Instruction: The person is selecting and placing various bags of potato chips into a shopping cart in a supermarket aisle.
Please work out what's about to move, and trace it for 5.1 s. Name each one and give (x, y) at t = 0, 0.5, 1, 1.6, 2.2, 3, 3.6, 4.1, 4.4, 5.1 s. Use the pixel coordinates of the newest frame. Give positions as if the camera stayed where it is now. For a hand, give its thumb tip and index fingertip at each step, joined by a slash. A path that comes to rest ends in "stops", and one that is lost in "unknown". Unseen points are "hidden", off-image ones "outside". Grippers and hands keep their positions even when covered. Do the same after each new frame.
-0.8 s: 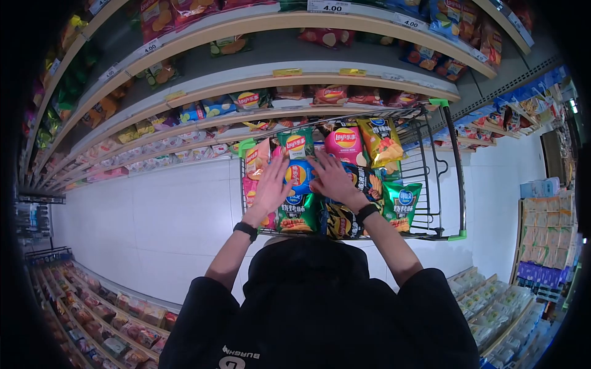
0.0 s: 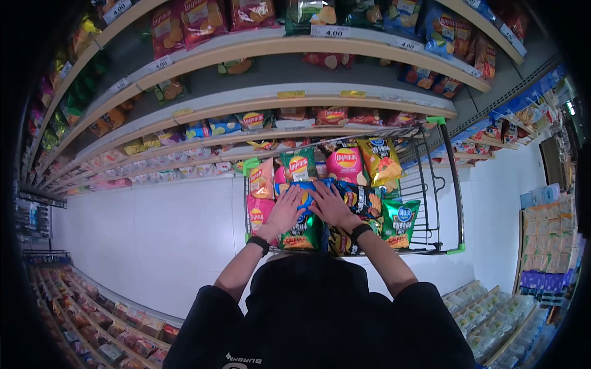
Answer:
wire shopping cart with green corners: (351, 192) (351, 192) (351, 192) (351, 192) (357, 192) (353, 192) (374, 191) (383, 199) (380, 202) (370, 201)
left hand: (304, 210)/(301, 190) (300, 210)/(297, 192) (298, 208)/(294, 191) (254, 197)/(251, 195) (263, 214)/(260, 213) (266, 220)/(260, 216) (298, 215)/(288, 206) (354, 221)/(343, 212) (355, 222)/(344, 212) (351, 224)/(339, 213)
right hand: (311, 209)/(311, 189) (310, 209)/(310, 189) (310, 209)/(311, 188) (415, 171)/(429, 157) (442, 191)/(460, 181) (448, 189)/(457, 192) (456, 191)/(462, 186) (455, 189)/(461, 187) (456, 189)/(461, 186) (453, 188)/(455, 177)

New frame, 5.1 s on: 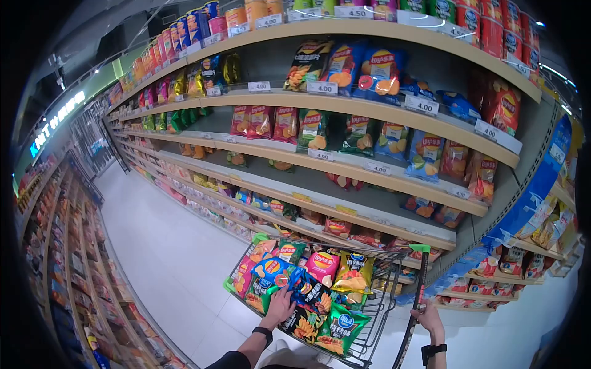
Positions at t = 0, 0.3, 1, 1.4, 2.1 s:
wire shopping cart with green corners: (321, 295) (312, 294) (289, 295) (274, 285) (240, 262)
left hand: (295, 303)/(291, 292) (283, 306)/(278, 292) (261, 318)/(255, 298) (246, 307)/(244, 294) (214, 281)/(213, 282)
right hand: (412, 314)/(420, 305) (411, 312)/(419, 304) (410, 311)/(414, 307) (385, 310)/(391, 304) (337, 288)/(347, 280)

